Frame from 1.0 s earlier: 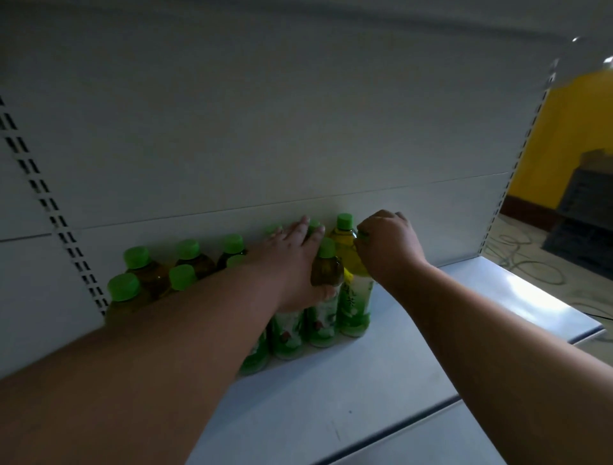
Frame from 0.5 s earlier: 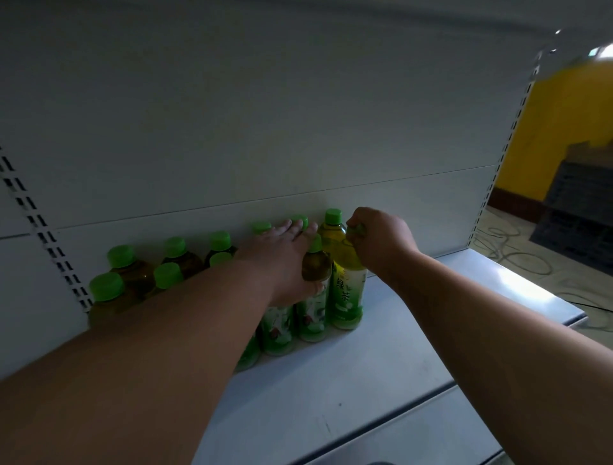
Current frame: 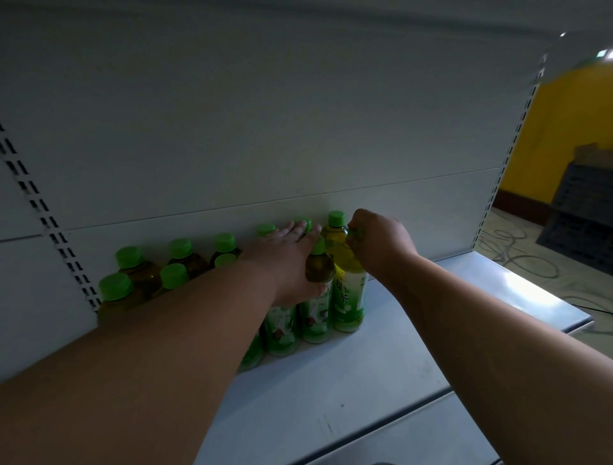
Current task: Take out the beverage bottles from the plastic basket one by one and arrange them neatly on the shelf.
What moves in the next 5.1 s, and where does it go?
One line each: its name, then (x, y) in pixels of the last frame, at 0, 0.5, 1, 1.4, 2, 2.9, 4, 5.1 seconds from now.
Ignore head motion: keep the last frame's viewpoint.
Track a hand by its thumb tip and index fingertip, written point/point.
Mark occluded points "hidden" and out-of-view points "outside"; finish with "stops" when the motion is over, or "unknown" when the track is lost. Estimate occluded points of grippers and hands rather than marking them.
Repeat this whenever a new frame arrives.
green-capped yellow tea bottle: (350, 284) (346, 297) stops
green-capped tea bottle: (318, 295) (317, 292) (316, 291) (307, 310) stops
green-capped tea bottle: (281, 320) (281, 320) (281, 320) (273, 302) (273, 302) (274, 323) stops
green-capped tea bottle: (253, 349) (253, 349) (253, 349) (253, 349) (253, 349) (222, 316) (239, 321) (239, 321)
green-capped tea bottle: (172, 283) (172, 283) (172, 283) (172, 283) (172, 283) (172, 283) (175, 329) (164, 338)
green-capped tea bottle: (120, 302) (120, 302) (120, 302) (120, 302) (120, 302) (120, 302) (120, 302) (38, 366)
left hand: (329, 282)/(321, 218) (302, 279)/(281, 215) (299, 282)/(282, 212) (264, 292)/(240, 221) (246, 295)/(229, 213) (212, 316)/(195, 228) (157, 324)/(136, 232) (173, 406)/(145, 343)
right hand: (353, 234)/(351, 227) (314, 244)/(311, 235) (317, 243)/(312, 232) (261, 264)/(266, 248) (253, 262)/(253, 236) (223, 281)/(228, 254) (149, 300)/(163, 268) (101, 303)/(111, 285)

